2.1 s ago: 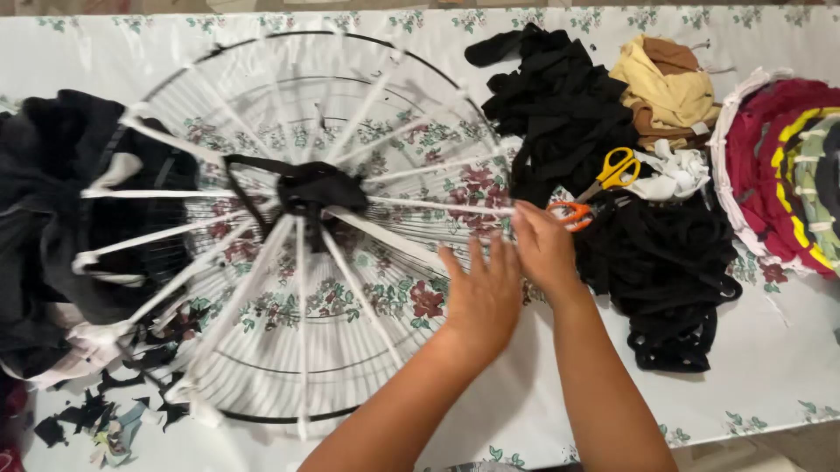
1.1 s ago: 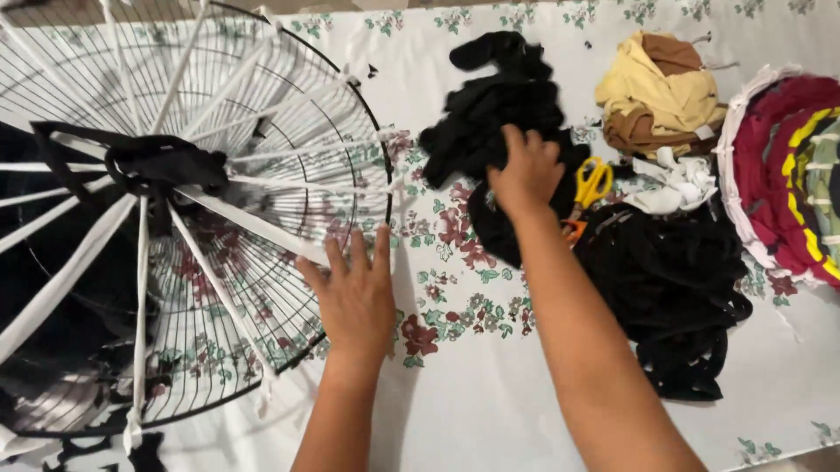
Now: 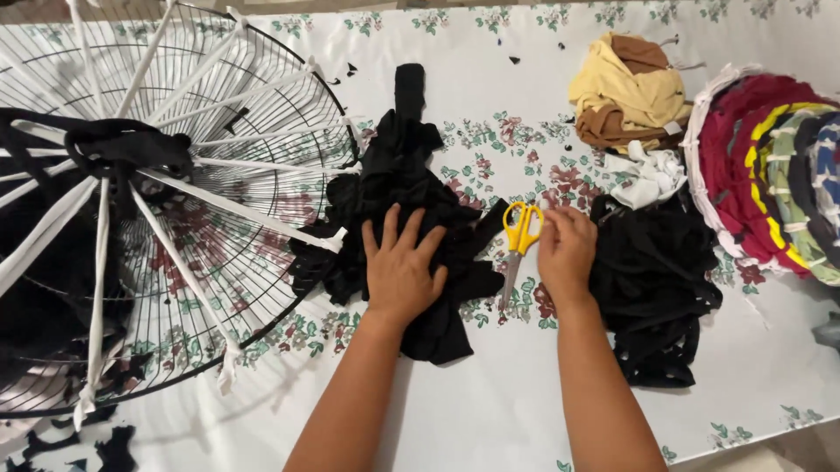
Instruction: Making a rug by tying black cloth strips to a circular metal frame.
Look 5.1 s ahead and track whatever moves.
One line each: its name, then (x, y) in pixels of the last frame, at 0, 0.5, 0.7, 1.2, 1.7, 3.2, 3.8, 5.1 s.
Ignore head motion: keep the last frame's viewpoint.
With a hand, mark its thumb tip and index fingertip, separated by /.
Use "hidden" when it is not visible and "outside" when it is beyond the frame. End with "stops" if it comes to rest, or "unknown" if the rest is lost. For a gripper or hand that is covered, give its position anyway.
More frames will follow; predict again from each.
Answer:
pile of black cloth strips: (407, 243) (418, 256) (426, 263) (431, 266) (413, 250) (421, 263) stops
yellow-handled scissors: (518, 243) (561, 203) (560, 225) stops
orange-handled scissors: (558, 216) (593, 209) (578, 221) stops
single black cloth strip: (409, 92) (409, 92) (409, 92) (391, 99) (402, 132) (410, 214) (409, 191) (368, 204)
left hand: (440, 269)/(440, 230) (452, 285)/(454, 264) (455, 295)/(458, 284) (473, 302)/(460, 294) (453, 262)/(447, 249) (428, 232)/(417, 216) (401, 219)/(396, 207) (401, 219)/(389, 214)
right hand: (540, 224)/(541, 211) (551, 223)/(546, 208) (515, 204)/(517, 186) (392, 144)/(393, 120) (431, 149)/(431, 140) (446, 232)/(445, 219) (465, 184)/(464, 178) (415, 226)/(414, 221)

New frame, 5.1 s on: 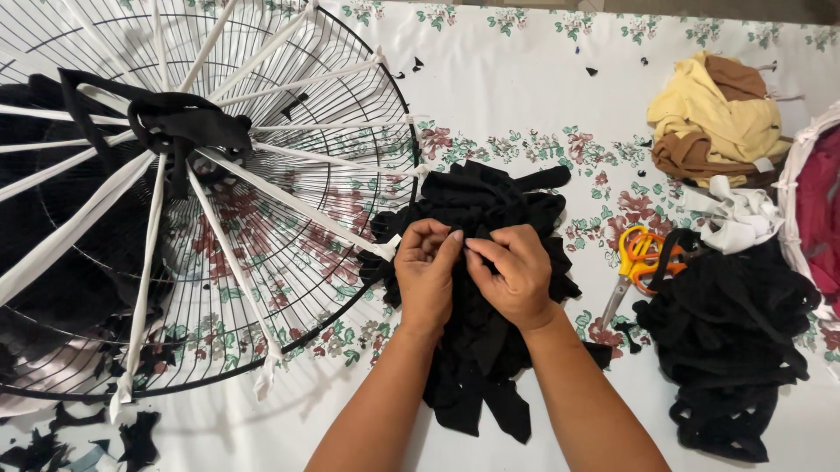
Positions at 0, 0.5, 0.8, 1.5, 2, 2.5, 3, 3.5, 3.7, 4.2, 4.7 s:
single black cloth strip: (461, 239) (465, 236) (480, 230) (476, 232) (473, 233) (474, 234) (481, 230) (466, 239) (460, 250) (464, 243) (473, 237)
left hand: (456, 236)/(444, 229) (461, 242)/(443, 214) (456, 238)/(443, 215) (458, 242)/(456, 231) (466, 242)/(468, 230) (465, 245)/(466, 235) (463, 242)/(467, 235) (458, 240)/(440, 221) (457, 241)/(436, 219) (459, 243)/(440, 215) (465, 246)/(446, 215)
right hand: (473, 247)/(475, 242) (478, 247)/(476, 237) (509, 230)/(511, 214) (495, 239)/(498, 226) (480, 248)/(496, 213) (480, 247)/(491, 221) (505, 227)/(503, 220) (479, 249)/(482, 245) (462, 266)/(469, 254) (474, 249)/(475, 242) (481, 243)/(481, 235)

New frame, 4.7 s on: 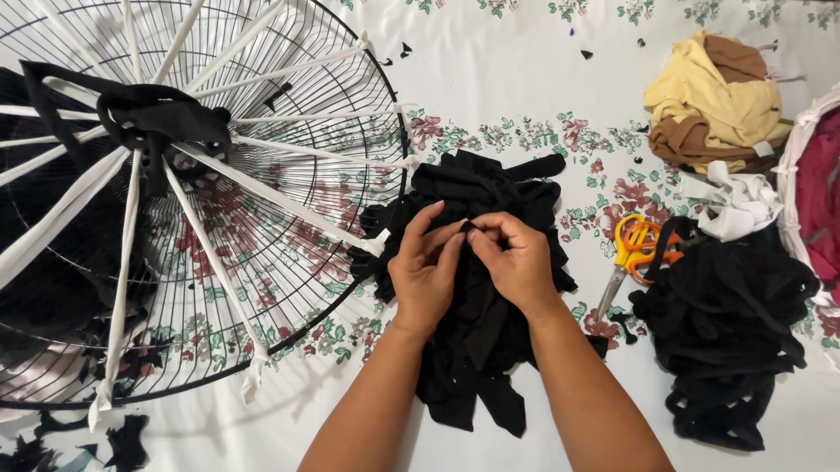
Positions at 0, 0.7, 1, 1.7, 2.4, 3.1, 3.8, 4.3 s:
single black cloth strip: (467, 228) (472, 232) (467, 238) (464, 230) (460, 236) (450, 241) (440, 230) (451, 256)
left hand: (459, 238)/(439, 205) (461, 237)/(466, 225) (461, 234)/(468, 234) (459, 238)/(464, 227) (456, 243)/(460, 232) (408, 224)/(417, 221) (410, 227)/(416, 220) (414, 226)/(409, 222)
right hand: (475, 234)/(475, 225) (477, 237)/(477, 229) (480, 242)/(478, 239) (477, 233)/(480, 231) (491, 227)/(479, 225) (492, 236)/(484, 244) (467, 242)/(467, 229) (476, 253)/(476, 265)

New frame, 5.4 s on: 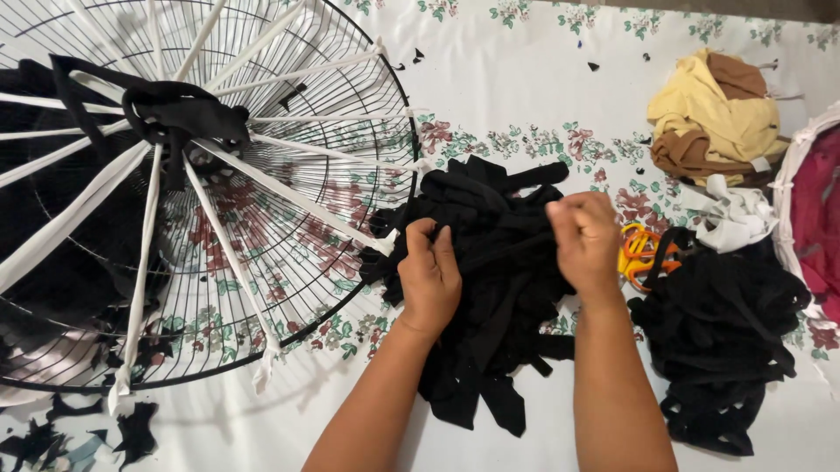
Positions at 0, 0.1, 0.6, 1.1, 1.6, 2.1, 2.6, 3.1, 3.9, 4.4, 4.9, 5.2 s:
single black cloth strip: (499, 239) (512, 236) (489, 235) (479, 239) (515, 236) (478, 247) (509, 244) (516, 222) (540, 231) (526, 215) (543, 200) (540, 218)
left hand: (444, 231)/(435, 226) (445, 231)/(434, 225) (454, 233)/(445, 227) (468, 241)/(459, 232) (456, 237)/(446, 231) (473, 249)/(464, 240) (436, 233)/(425, 228) (458, 240)/(454, 235) (456, 231)/(448, 226) (470, 247)/(464, 241) (475, 242)/(465, 237) (463, 236)/(458, 233)
right hand: (549, 208)/(554, 225) (583, 202)/(581, 216) (514, 218)/(530, 236) (491, 226)/(511, 242) (573, 200)/(579, 219) (488, 235)/(498, 247) (581, 197)/(582, 216) (572, 206)/(566, 187) (651, 206)/(657, 205) (595, 196)/(587, 185) (627, 190)/(616, 185) (635, 190)/(620, 175)

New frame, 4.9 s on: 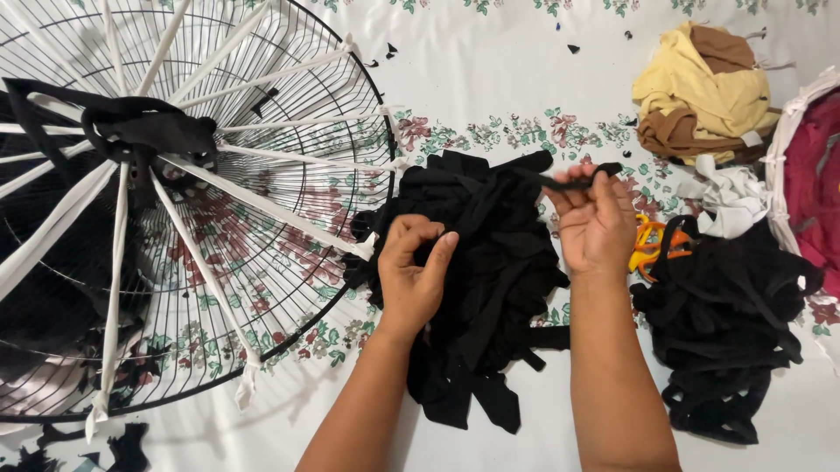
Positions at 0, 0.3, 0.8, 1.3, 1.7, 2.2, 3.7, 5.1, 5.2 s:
single black cloth strip: (518, 190) (516, 209) (454, 227) (453, 230) (462, 230) (462, 237) (530, 229) (496, 236) (487, 241)
left hand: (452, 238)/(442, 233) (440, 232)/(435, 230) (444, 229)/(448, 224) (443, 230)/(446, 223) (452, 237)/(451, 225) (449, 234)/(450, 214) (441, 228)/(437, 221) (470, 243)/(448, 205) (477, 249)/(468, 215)
right hand: (604, 174)/(593, 170) (611, 174)/(596, 160) (463, 233)/(465, 220) (462, 240)/(466, 230) (467, 236)/(469, 225) (468, 236)/(468, 227) (591, 204)/(589, 194) (522, 228)/(514, 219) (499, 240)/(492, 233)

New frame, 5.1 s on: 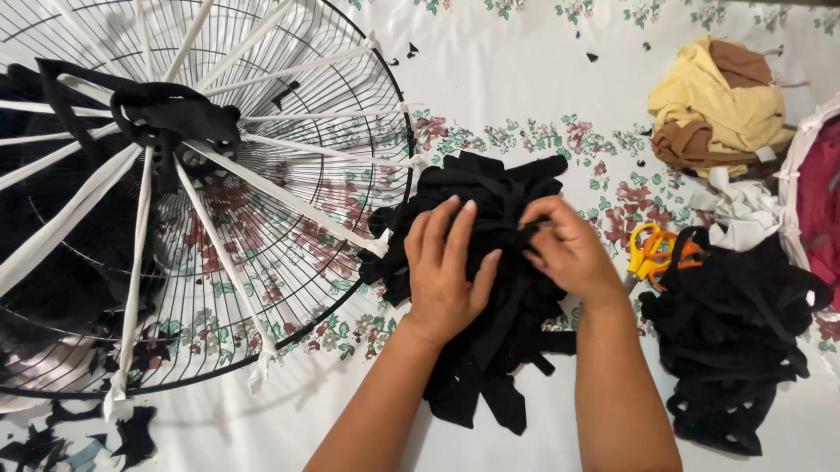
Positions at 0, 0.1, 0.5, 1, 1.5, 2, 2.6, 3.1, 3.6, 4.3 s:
single black cloth strip: (509, 239) (500, 243) (507, 239) (507, 230) (507, 246) (506, 248) (505, 254) (500, 245) (504, 247) (492, 236)
left hand: (485, 245)/(465, 206) (491, 251)/(485, 217) (459, 242)/(457, 227) (450, 239)/(450, 235) (493, 255)/(496, 238) (481, 244)/(481, 221) (497, 261)/(496, 251) (476, 245)/(481, 247) (487, 248)/(484, 233) (461, 233)/(466, 237)
right hand: (534, 233)/(527, 223) (511, 244)/(505, 236) (544, 232)/(540, 223) (556, 223)/(553, 220) (514, 242)/(511, 242) (524, 256)/(520, 247) (514, 262)/(516, 250) (524, 253)/(529, 246) (513, 251)/(514, 245) (521, 243)/(524, 235)

